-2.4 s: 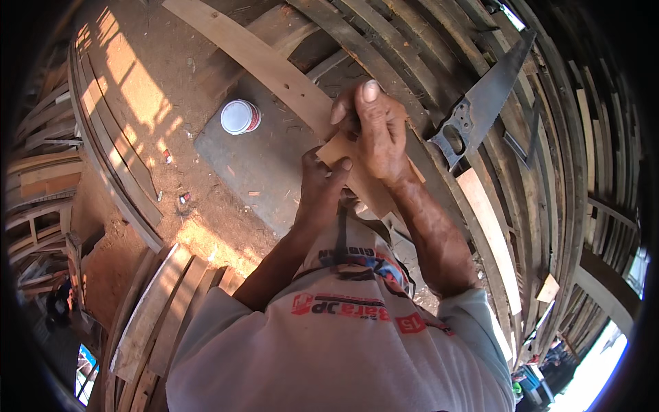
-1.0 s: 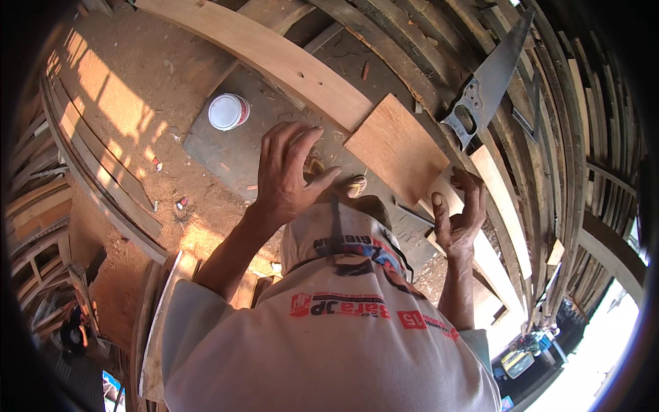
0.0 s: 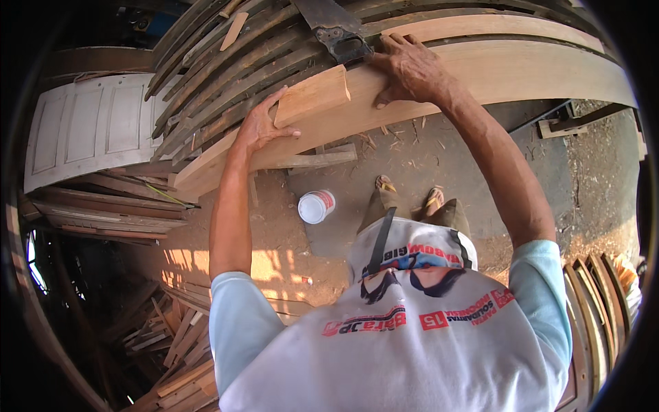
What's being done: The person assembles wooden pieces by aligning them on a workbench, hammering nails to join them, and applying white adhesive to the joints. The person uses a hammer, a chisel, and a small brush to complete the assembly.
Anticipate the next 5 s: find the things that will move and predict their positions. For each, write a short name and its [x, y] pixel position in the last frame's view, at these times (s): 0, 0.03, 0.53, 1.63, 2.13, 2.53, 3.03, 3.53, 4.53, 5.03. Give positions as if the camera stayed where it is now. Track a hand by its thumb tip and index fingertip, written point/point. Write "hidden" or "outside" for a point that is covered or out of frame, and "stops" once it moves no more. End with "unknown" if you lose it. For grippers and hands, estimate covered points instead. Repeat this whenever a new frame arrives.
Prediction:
small rectangular wooden block: [312, 96] [311, 95] [301, 81] [322, 90] [336, 119] [326, 120] [319, 122] [330, 124] [328, 137] [328, 141]
left hand: [297, 135]/[285, 84] [296, 135]/[285, 85] [293, 120]/[288, 92] [305, 130]/[288, 85] [310, 145]/[292, 108] [315, 156]/[289, 110] [288, 151]/[305, 158] [298, 149]/[321, 164] [293, 159]/[303, 154] [292, 163]/[303, 159]
right hand: [383, 100]/[368, 57] [383, 100]/[367, 55] [369, 94]/[383, 59] [379, 96]/[388, 57] [397, 125]/[397, 84] [389, 124]/[391, 85] [399, 132]/[389, 99] [407, 130]/[400, 97] [416, 64]/[411, 46] [420, 79]/[409, 62]

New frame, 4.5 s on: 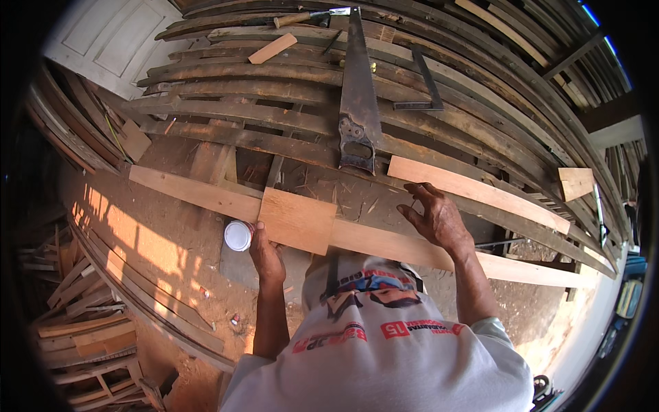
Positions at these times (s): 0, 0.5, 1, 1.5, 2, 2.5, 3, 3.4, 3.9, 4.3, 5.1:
small rectangular wooden block: [297, 220] [294, 223] [315, 229] [336, 234] [330, 226] [327, 237] [317, 227] [310, 224] [303, 218] [304, 205] [313, 206]
claw hammer with black handle: hidden hidden hidden [295, 13] [295, 13] [309, 7] outside [314, 36] [448, 245] [418, 346] [334, 297]
left hand: [257, 223]/[266, 215] [255, 225]/[263, 218] [277, 232]/[288, 227] [309, 250]/[316, 247] [303, 249]/[314, 246] [304, 252]/[314, 243] [296, 246]/[302, 229] [285, 243]/[291, 246] [275, 243]/[264, 194] [268, 227]/[267, 178] [280, 230]/[275, 179]
right hand: [403, 209]/[410, 188] [398, 220]/[399, 196] [304, 105]/[307, 91] [290, 18]/[302, 5] [321, 17]/[321, 16] [323, 15]/[329, 12] outside [323, 39]/[326, 22] [475, 223]/[486, 208] [423, 328]/[436, 310] [340, 313]/[357, 307]

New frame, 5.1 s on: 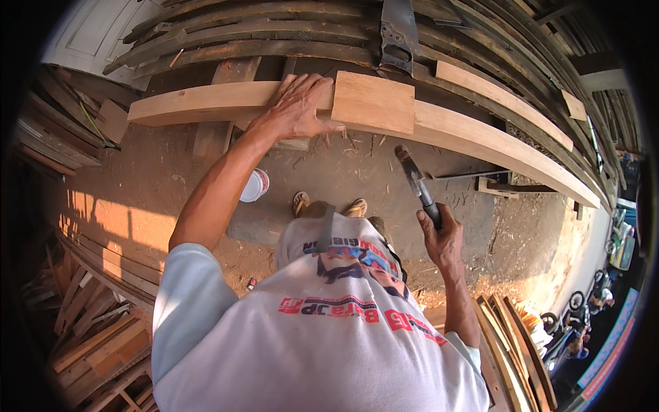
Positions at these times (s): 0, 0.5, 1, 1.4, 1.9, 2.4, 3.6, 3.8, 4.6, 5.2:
small rectangular wooden block: [374, 102] [371, 102] [371, 101] [375, 102] [374, 98] [375, 100] [378, 100] [381, 99] [364, 77] [337, 37]
claw hammer with black handle: [420, 188] [405, 186] [405, 188] [408, 176] [412, 171] [395, 132] [381, 132] [374, 130] [395, 213] [331, 250]
left hand: [337, 132]/[326, 80] [334, 130]/[326, 80] [334, 129]/[326, 80] [337, 129]/[328, 79] [338, 124]/[329, 76] [341, 124]/[333, 78] [342, 124]/[335, 78] [344, 124]/[336, 77] [323, 107]/[319, 69] [308, 84]/[309, 51]
right hand: [418, 214]/[429, 208] [409, 193]/[424, 185] [409, 184]/[425, 179] [412, 181]/[428, 173] [418, 180]/[433, 175] [401, 156]/[414, 161] [389, 147]/[405, 161] [380, 152]/[397, 163] [381, 217]/[377, 225] [330, 246]/[326, 253]

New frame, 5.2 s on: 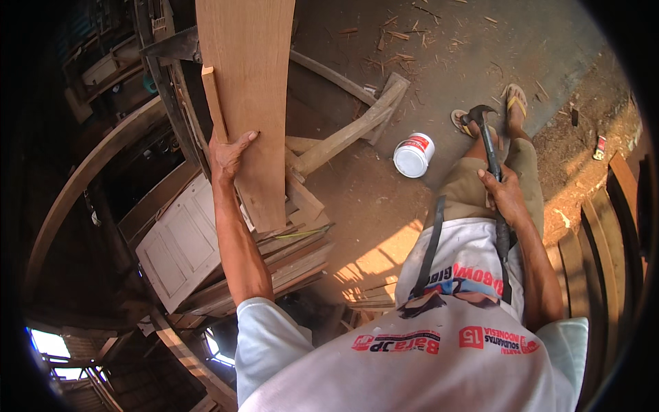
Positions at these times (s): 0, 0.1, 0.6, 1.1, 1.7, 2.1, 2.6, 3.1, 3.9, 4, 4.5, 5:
small rectangular wooden block: [214, 103] [210, 104] [251, 91] [257, 79] [264, 72] [267, 70] [274, 72] [272, 69] [266, 67] [264, 69] [246, 101] [179, 135]
claw hammer with black handle: [493, 167] [499, 170] [514, 159] [482, 117] [373, 125] [364, 127] [380, 139] [360, 145] [358, 151] [368, 145] outside hidden
left hand: [258, 131]/[237, 117] [257, 133]/[235, 118] [285, 131]/[250, 128] [247, 121]/[239, 107] [225, 95]/[250, 90] [231, 93]/[246, 83] [237, 95]/[254, 87] [239, 92]/[253, 86] [238, 92]/[255, 86] [236, 96]/[250, 88] [224, 123]/[232, 114] [187, 146]/[176, 153]
right hand: [480, 170]/[488, 178] [486, 173]/[493, 183] [502, 157]/[508, 164] [474, 106]/[465, 119] [362, 108]/[368, 135] [357, 108]/[360, 140] [359, 108]/[361, 135] [339, 120]/[347, 145] [344, 132]/[358, 158] [353, 131]/[368, 155] [363, 11]/[395, 24] outside

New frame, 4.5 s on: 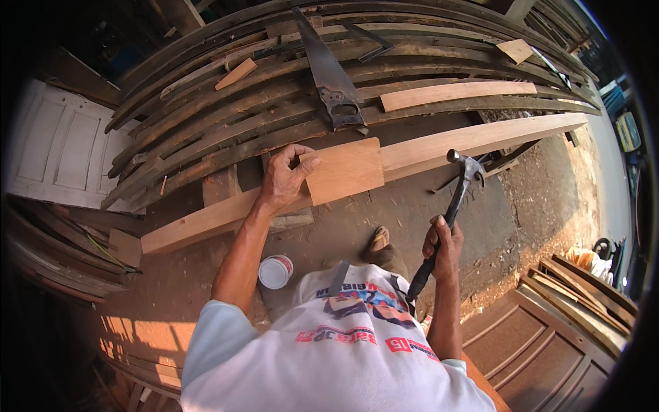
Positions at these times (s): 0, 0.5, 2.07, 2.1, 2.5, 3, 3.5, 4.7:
small rectangular wooden block: [344, 170] [307, 123] [285, 116] [286, 116] [282, 120] [275, 124] [272, 118] [206, 195]
claw hammer with black handle: [449, 214] [465, 121] [427, 49] [428, 50] [427, 50] [429, 52] [427, 46] [388, 23]
left hand: [317, 158]/[310, 154] [295, 133]/[281, 121] [256, 115]/[261, 126] [261, 115]/[263, 126] [281, 124]/[264, 125] [273, 131]/[258, 130] [273, 127]/[254, 122] [202, 204]/[191, 201]
right hand: [441, 216]/[434, 222] [458, 145]/[461, 150] [428, 67]/[434, 59] [429, 67]/[434, 59] [426, 67]/[433, 58] [429, 65]/[435, 56] [428, 62]/[434, 52] [387, 104]/[385, 92]

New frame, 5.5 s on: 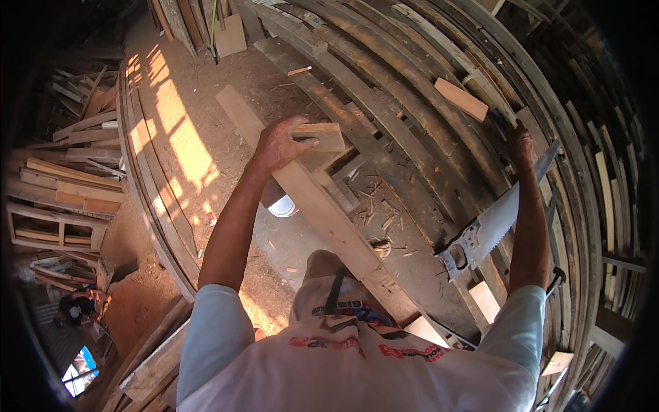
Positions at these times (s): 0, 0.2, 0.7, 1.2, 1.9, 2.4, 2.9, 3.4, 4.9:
small rectangular wooden block: [317, 137] [310, 143] [319, 139] [315, 142] [322, 141] [316, 140] [310, 141] [300, 137] [316, 129]
chisel with wooden handle: [501, 124] [498, 122] [506, 122] [525, 74] [326, 113] [306, 101] [320, 99] [265, 73] [281, 71]
left hand: [316, 142]/[305, 122] [312, 149]/[300, 127] [307, 144]/[307, 123] [313, 148]/[312, 129] [322, 144]/[319, 128] [321, 144]/[322, 129] [304, 128]/[311, 109] [307, 100]/[309, 92] [326, 105]/[328, 105]
right hand: [512, 128]/[515, 121] [506, 119]/[505, 115] [498, 123]/[500, 120] [535, 98]/[542, 98] [328, 121]/[342, 110] [309, 116]/[326, 108] [304, 118]/[322, 113] [319, 130]/[336, 112] [339, 141]/[360, 107]

